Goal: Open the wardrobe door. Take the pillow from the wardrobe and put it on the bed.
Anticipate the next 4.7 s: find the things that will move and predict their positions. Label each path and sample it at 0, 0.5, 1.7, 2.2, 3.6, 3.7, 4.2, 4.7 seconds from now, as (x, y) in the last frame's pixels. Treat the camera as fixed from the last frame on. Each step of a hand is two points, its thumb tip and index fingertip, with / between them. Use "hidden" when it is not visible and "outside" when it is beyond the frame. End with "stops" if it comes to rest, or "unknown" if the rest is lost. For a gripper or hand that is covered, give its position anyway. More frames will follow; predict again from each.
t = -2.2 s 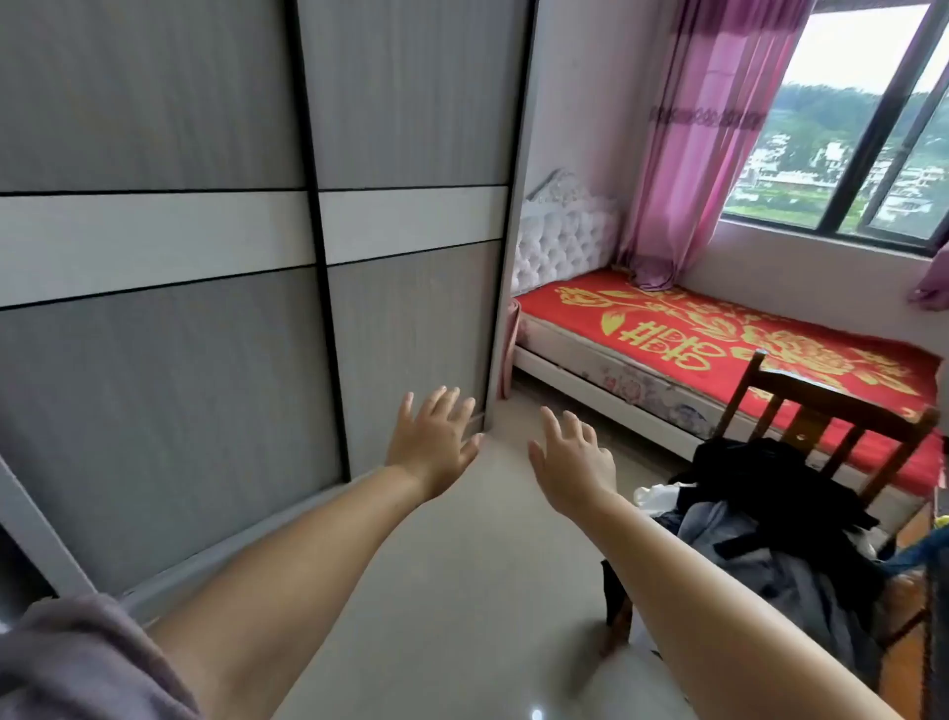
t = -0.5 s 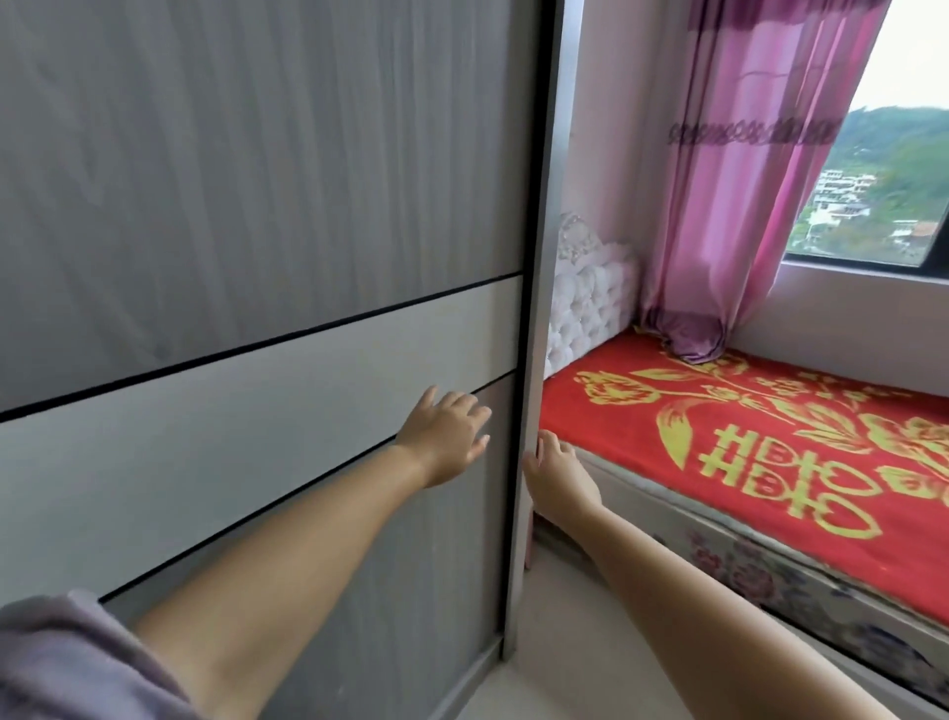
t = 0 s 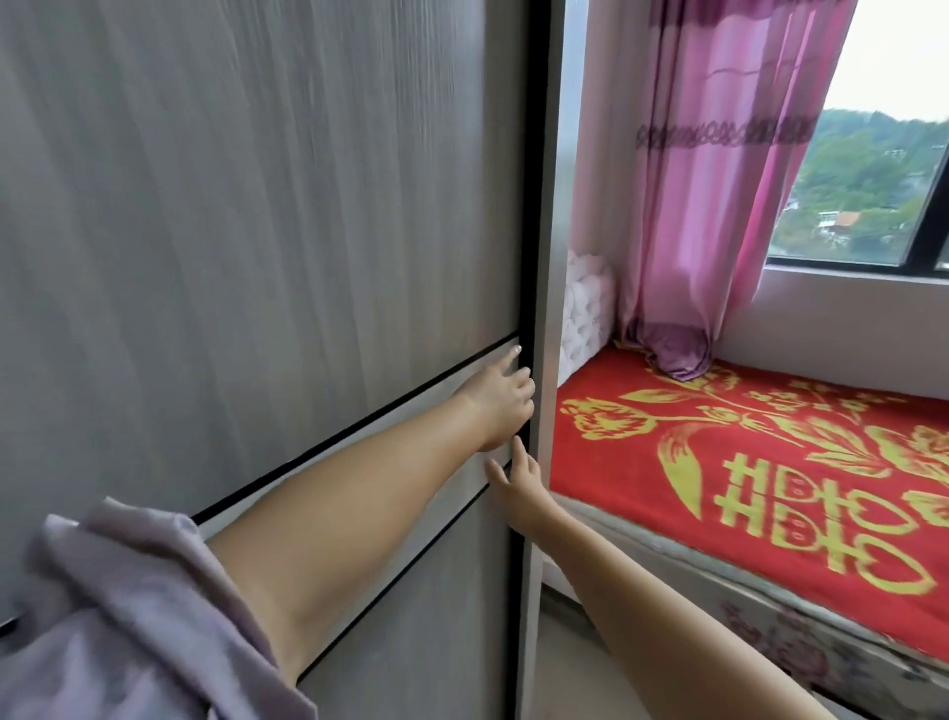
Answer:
grey sliding wardrobe door with white stripe: (282, 430) (308, 428) outside hidden hidden hidden hidden hidden
left hand: (508, 415)/(525, 389) (512, 395)/(523, 374) (221, 598)/(225, 570) outside outside outside outside outside
right hand: (487, 456)/(516, 433) (498, 419)/(517, 420) (257, 643)/(268, 629) outside (294, 699)/(307, 665) (337, 706)/(345, 664) (350, 673)/(346, 639) outside

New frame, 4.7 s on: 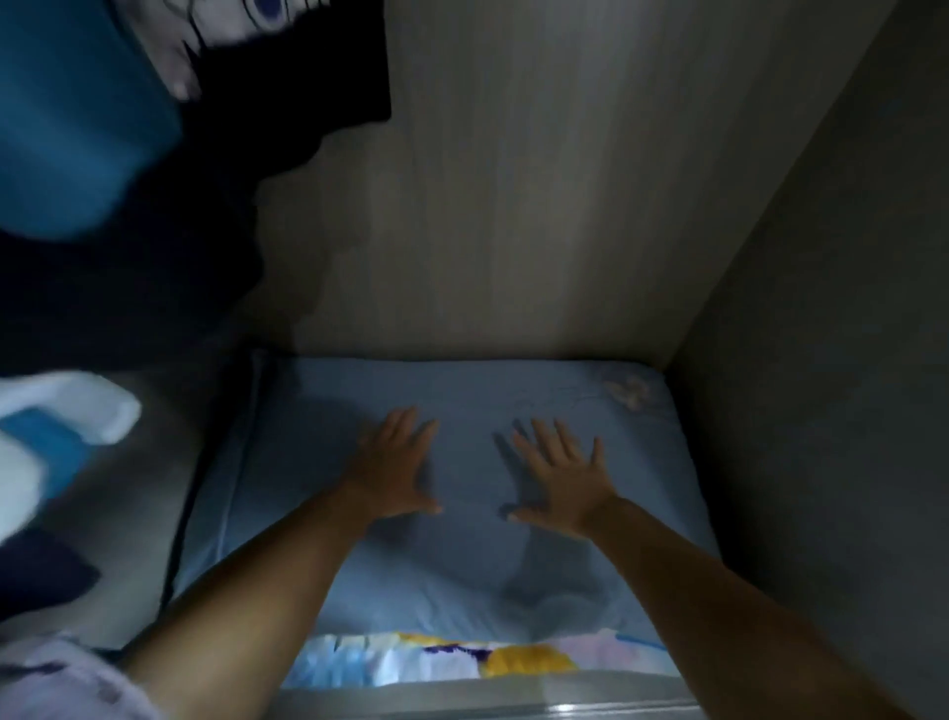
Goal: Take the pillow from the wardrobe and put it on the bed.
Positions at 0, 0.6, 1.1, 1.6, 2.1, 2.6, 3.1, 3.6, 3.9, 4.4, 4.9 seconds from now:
blue pillow with butterfly embroidery: (452, 490) (456, 494) (458, 497) (557, 679) hidden hidden hidden hidden hidden hidden hidden
left hand: (437, 505)/(430, 417) (425, 473)/(429, 466) (455, 469)/(421, 466) (462, 559)/(409, 517) unknown
right hand: (506, 511)/(514, 428) (515, 485)/(515, 474) (501, 459)/(521, 448) (597, 539)/(681, 530) unknown

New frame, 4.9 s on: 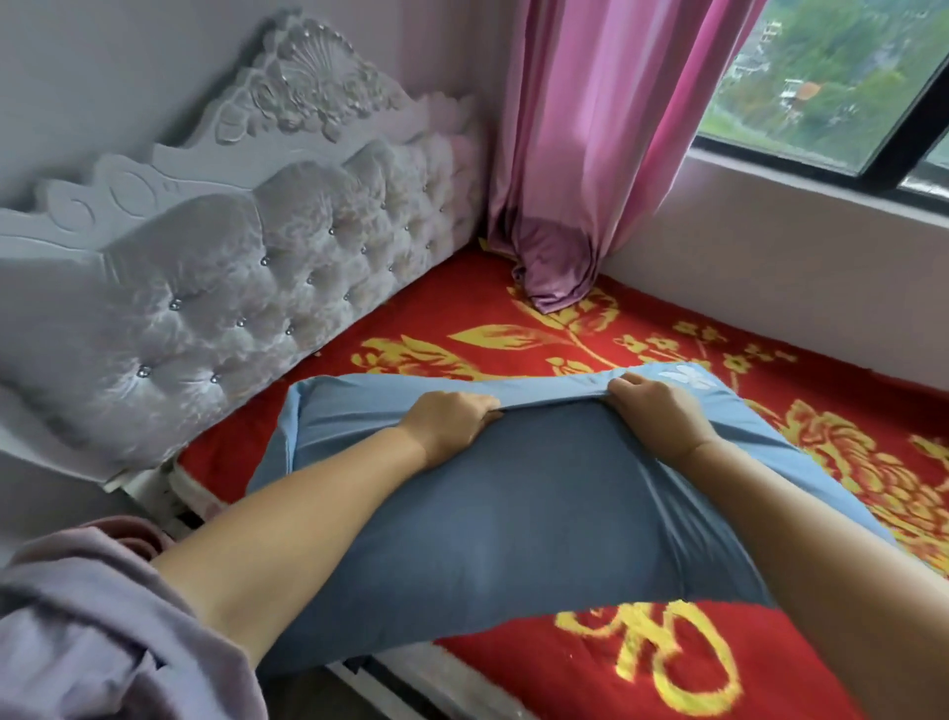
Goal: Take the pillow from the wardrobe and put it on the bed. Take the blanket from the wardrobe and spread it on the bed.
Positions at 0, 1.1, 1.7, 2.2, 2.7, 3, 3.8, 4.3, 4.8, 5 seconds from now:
blue pillow with butterfly embroidery: (534, 490) (597, 285) (537, 238) (518, 222) (504, 243) (491, 274) (493, 276) (489, 274) stops
left hand: (499, 407)/(497, 402) (579, 234)/(570, 239) (519, 191)/(520, 192) (500, 186)/(496, 188) (493, 229)/(489, 225) (493, 269)/(488, 271) (455, 284)/(428, 289) (426, 281)/(435, 292) (430, 287)/(427, 293) (444, 259)/(431, 258)
right hand: (621, 399)/(621, 399) (643, 222)/(644, 225) (573, 171)/(573, 177) (540, 165)/(538, 170) (518, 205)/(515, 205) (519, 249)/(513, 249) (522, 223)/(528, 212) (528, 226)/(528, 230) (520, 226)/(525, 226) (492, 222)/(488, 213)

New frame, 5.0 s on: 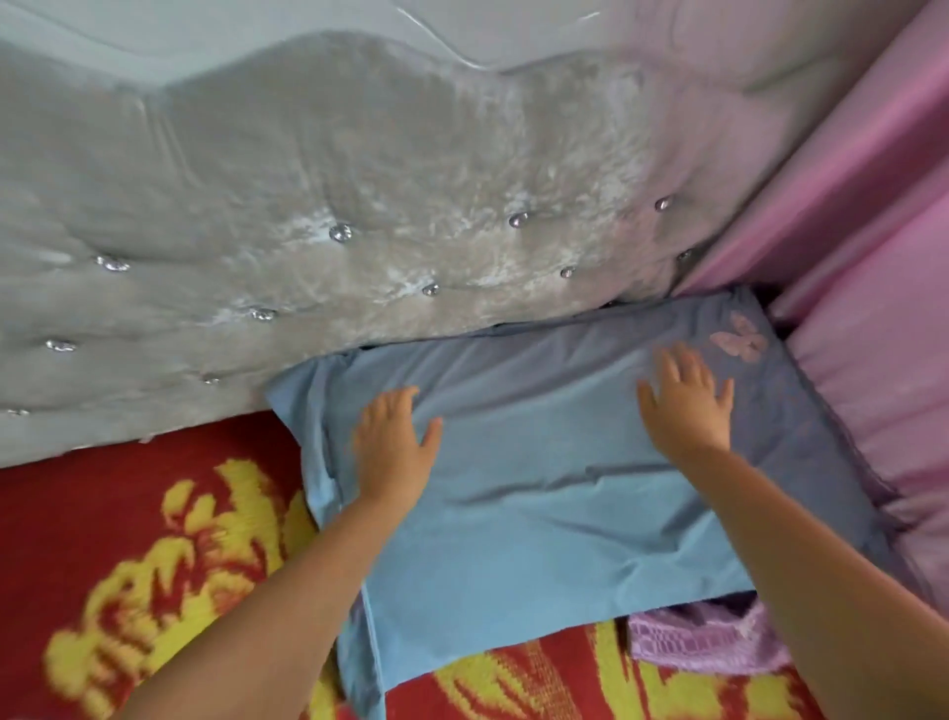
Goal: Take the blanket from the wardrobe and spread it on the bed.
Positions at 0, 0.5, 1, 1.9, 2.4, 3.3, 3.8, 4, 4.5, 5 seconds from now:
left hand: (434, 424)/(411, 399) (234, 322)/(243, 275) (58, 230)/(124, 134) unknown
right hand: (645, 384)/(661, 349) (375, 299)/(414, 256) (331, 303)/(448, 247) unknown

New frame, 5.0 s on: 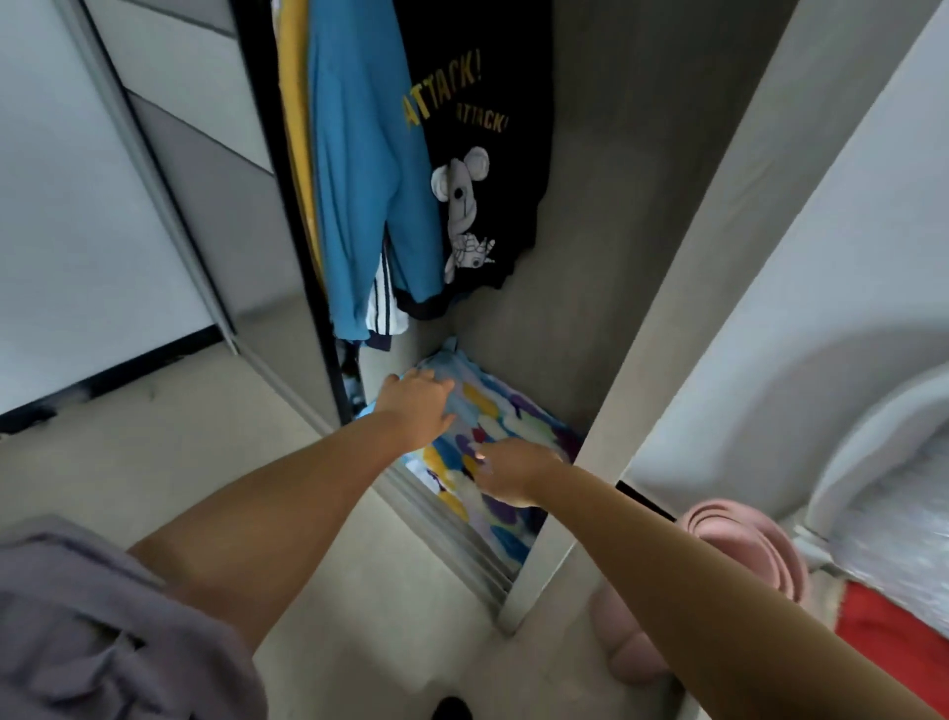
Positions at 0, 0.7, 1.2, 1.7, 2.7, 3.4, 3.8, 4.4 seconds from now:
multicolored patterned pillow: (472, 445) (472, 445) (472, 445) (472, 445) (470, 421) (442, 430) (412, 422) (351, 671)
left hand: (453, 411)/(447, 384) (431, 344)/(440, 325) (484, 361)/(494, 350) (491, 394)/(499, 382) (484, 414)/(488, 403) (442, 412)/(444, 413) (419, 413)/(431, 414) (391, 632)/(413, 629)
right hand: (477, 467)/(485, 462) (467, 368)/(483, 353) (512, 377)/(524, 369) (514, 411)/(527, 399) (506, 429)/(517, 427) (464, 453)/(471, 461) (432, 464)/(457, 447) outside

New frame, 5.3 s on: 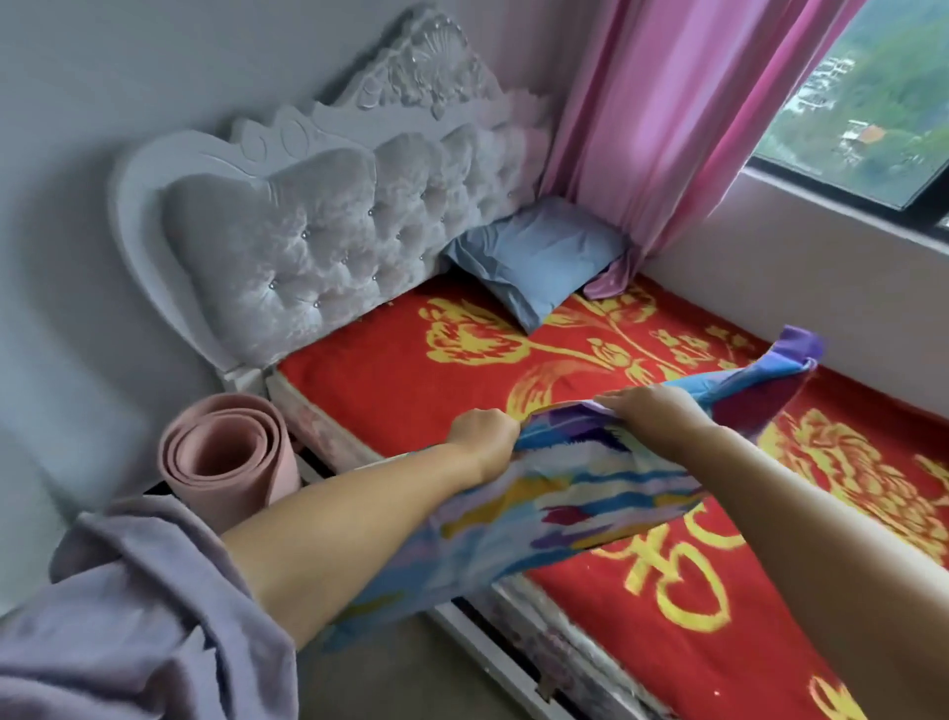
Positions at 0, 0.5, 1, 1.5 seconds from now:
multicolored patterned pillow: (541, 490) (512, 324) (429, 295) (403, 313)
left hand: (510, 443)/(504, 442) (483, 324)/(464, 308) (403, 286)/(395, 292) (366, 294)/(364, 299)
right hand: (606, 412)/(591, 407) (550, 267)/(543, 272) (467, 250)/(461, 255) (425, 274)/(419, 268)

